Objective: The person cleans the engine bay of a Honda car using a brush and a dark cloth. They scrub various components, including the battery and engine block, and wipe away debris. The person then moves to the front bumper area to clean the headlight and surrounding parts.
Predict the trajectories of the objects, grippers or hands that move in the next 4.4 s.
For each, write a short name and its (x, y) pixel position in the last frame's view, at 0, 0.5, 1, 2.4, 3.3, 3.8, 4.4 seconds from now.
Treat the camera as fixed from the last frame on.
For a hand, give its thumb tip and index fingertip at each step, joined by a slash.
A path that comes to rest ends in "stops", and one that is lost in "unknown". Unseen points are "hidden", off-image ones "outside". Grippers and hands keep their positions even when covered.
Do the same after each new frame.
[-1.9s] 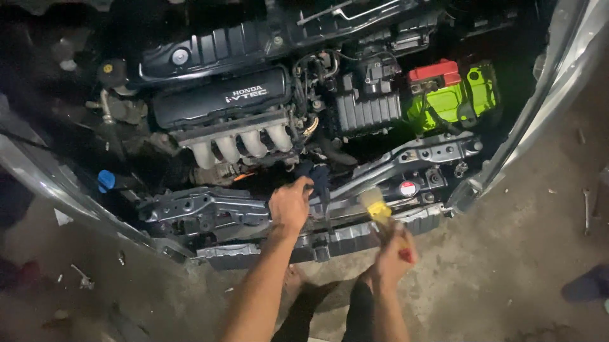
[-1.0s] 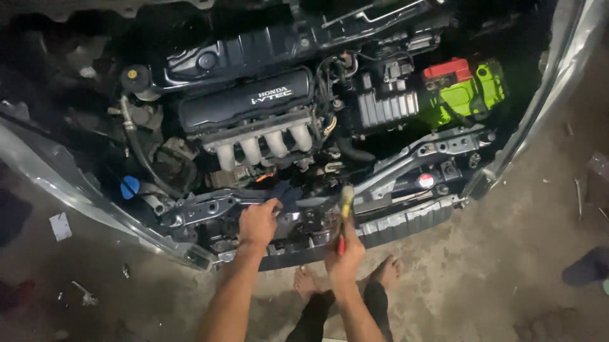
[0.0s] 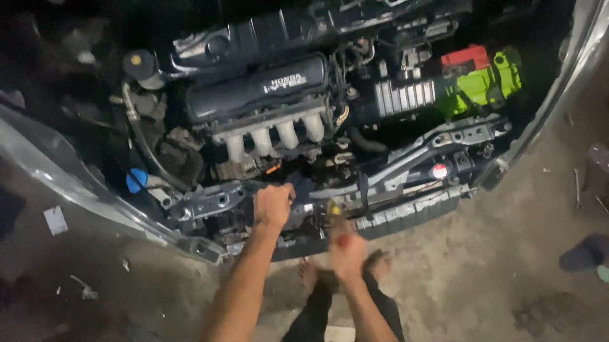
yellow paintbrush with red tip: (337, 217) (328, 221) (314, 226) (258, 182) (313, 170) (258, 192) (218, 183)
dark navy cloth: (296, 188) (299, 189) (297, 188) (218, 194) (210, 196) (203, 224) (186, 241)
left hand: (285, 200)/(290, 200) (283, 202)/(291, 200) (287, 201)/(292, 198) (211, 210)/(216, 206) (211, 211)/(216, 208) (209, 240)/(215, 238) (199, 254)/(200, 258)
right hand: (334, 235)/(333, 244) (331, 231)/(328, 226) (315, 240)/(312, 228) (253, 171)/(258, 175) (311, 174)/(312, 171) (253, 192)/(255, 193) (216, 185)/(218, 188)

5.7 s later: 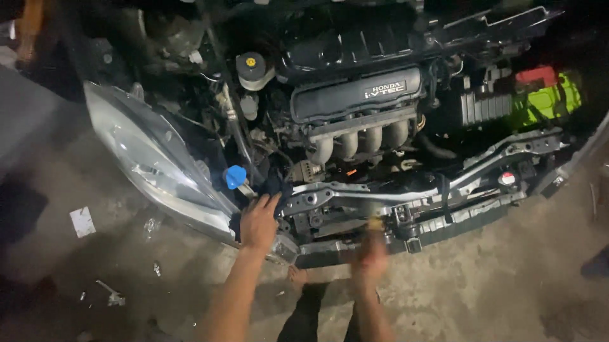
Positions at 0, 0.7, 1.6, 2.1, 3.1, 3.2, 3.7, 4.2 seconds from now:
yellow paintbrush with red tip: (374, 231) (323, 228) (325, 234) (323, 231) (296, 234) (287, 236) (302, 212) (258, 204)
dark navy cloth: (267, 195) (272, 194) (271, 196) (270, 192) (270, 189) (271, 190) (266, 245) (259, 257)
left hand: (274, 221)/(278, 195) (276, 219)/(277, 193) (271, 216)/(280, 194) (277, 221)/(278, 192) (266, 205)/(280, 191) (267, 208)/(280, 191) (281, 264)/(284, 264) (284, 268)/(289, 250)
right hand: (368, 249)/(374, 226) (318, 249)/(320, 235) (325, 243)/(324, 237) (328, 236)/(337, 237) (291, 252)/(291, 235) (285, 266)/(285, 259) (299, 217)/(298, 214) (260, 215)/(248, 207)

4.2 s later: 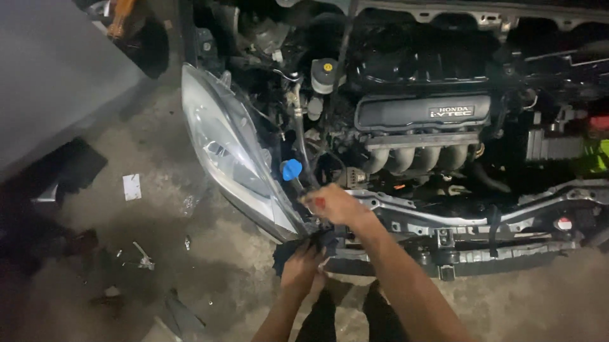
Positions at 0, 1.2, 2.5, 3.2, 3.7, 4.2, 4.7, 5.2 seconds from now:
yellow paintbrush with red tip: (311, 200) (361, 225) (343, 243) (363, 236) (364, 232) (338, 254) (369, 240) (410, 300)
dark navy cloth: (294, 251) (294, 192) (306, 202) (311, 218) (335, 223) (315, 244) (351, 221) (354, 224)
left hand: (316, 268)/(324, 251) (296, 207)/(309, 187) (300, 213)/(314, 198) (315, 239)/(312, 224) (336, 251)/(331, 228) (315, 258)/(302, 241) (349, 250)/(348, 226) (360, 238)/(349, 224)
right hand: (312, 210)/(300, 201) (366, 232)/(363, 227) (340, 268)/(339, 268) (355, 253)/(363, 238) (360, 243)/(359, 248) (335, 265)/(337, 261) (369, 248)/(366, 249) (416, 304)/(410, 302)

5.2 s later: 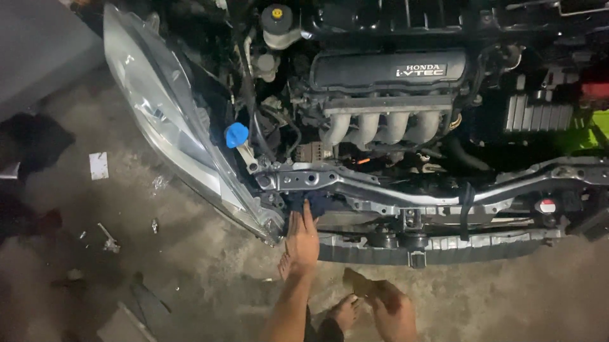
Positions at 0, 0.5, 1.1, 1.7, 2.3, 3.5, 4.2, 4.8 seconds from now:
yellow paintbrush with red tip: (365, 288) (364, 283) (374, 303) (374, 271) (312, 153) (261, 161) (289, 159) (270, 212)
dark navy cloth: (310, 203) (308, 203) (308, 206) (305, 203) (259, 177) (272, 207) (242, 161) (228, 193)
left hand: (316, 219)/(304, 203) (322, 207)/(312, 205) (321, 215)/(315, 202) (315, 219)/(316, 211) (265, 191)/(263, 180) (271, 217)/(280, 209) (238, 179)/(238, 167) (222, 211)/(232, 202)
right hand: (370, 292)/(366, 291) (373, 289)/(368, 284) (383, 307)/(379, 298) (389, 274)/(380, 270) (320, 160)/(317, 159) (261, 163)/(269, 173) (296, 169)/(292, 160) (268, 211)/(276, 207)

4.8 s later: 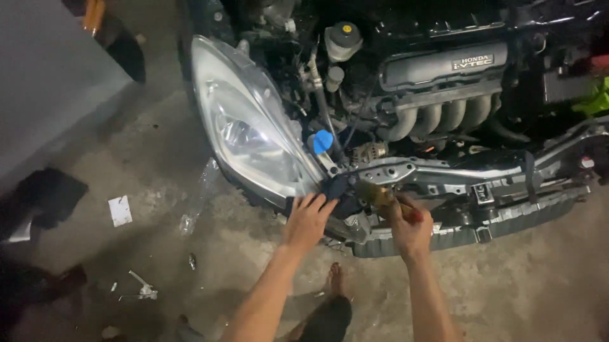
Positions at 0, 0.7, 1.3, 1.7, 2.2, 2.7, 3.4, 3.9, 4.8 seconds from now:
yellow paintbrush with red tip: (386, 201) (393, 222) (337, 223) (322, 223) (317, 229) (314, 231) (303, 257) (220, 181) (215, 180)
dark navy cloth: (329, 195) (316, 213) (273, 203) (249, 184) (257, 187) (251, 186) (205, 182) (199, 178) (188, 180)
left hand: (327, 213)/(334, 203) (312, 236)/(316, 223) (266, 216)/(270, 201) (240, 193)/(245, 179) (243, 189)/(252, 179) (246, 185)/(241, 184) (203, 192)/(203, 180) (200, 186)/(193, 174) (190, 187)/(187, 177)
right hand: (389, 199)/(388, 197) (399, 228)/(400, 220) (330, 232)/(336, 221) (313, 228)/(324, 217) (308, 227)/(317, 221) (306, 227)/(313, 222) (301, 261)/(302, 259) (220, 194)/(218, 189) (213, 183)/(210, 175)

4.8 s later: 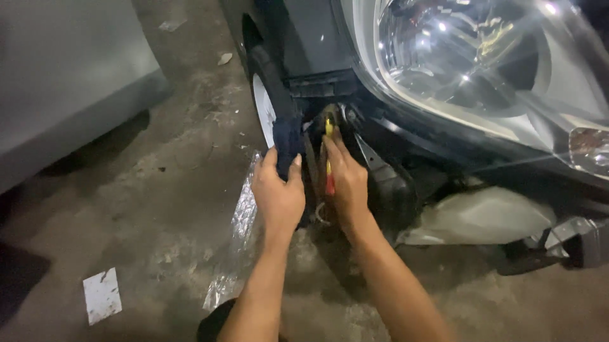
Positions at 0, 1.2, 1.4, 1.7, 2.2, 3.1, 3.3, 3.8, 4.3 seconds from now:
yellow paintbrush with red tip: (329, 147) (324, 154) (327, 150) (328, 169) (339, 178) (325, 163) (324, 176) (329, 180) (330, 199)
right hand: (324, 155)/(322, 136) (318, 160)/(319, 151) (321, 156)/(320, 146) (331, 182)/(323, 173) (337, 187)/(336, 168) (321, 194)/(323, 172) (329, 205)/(322, 193) (339, 213)/(332, 191) (340, 222)/(331, 212)

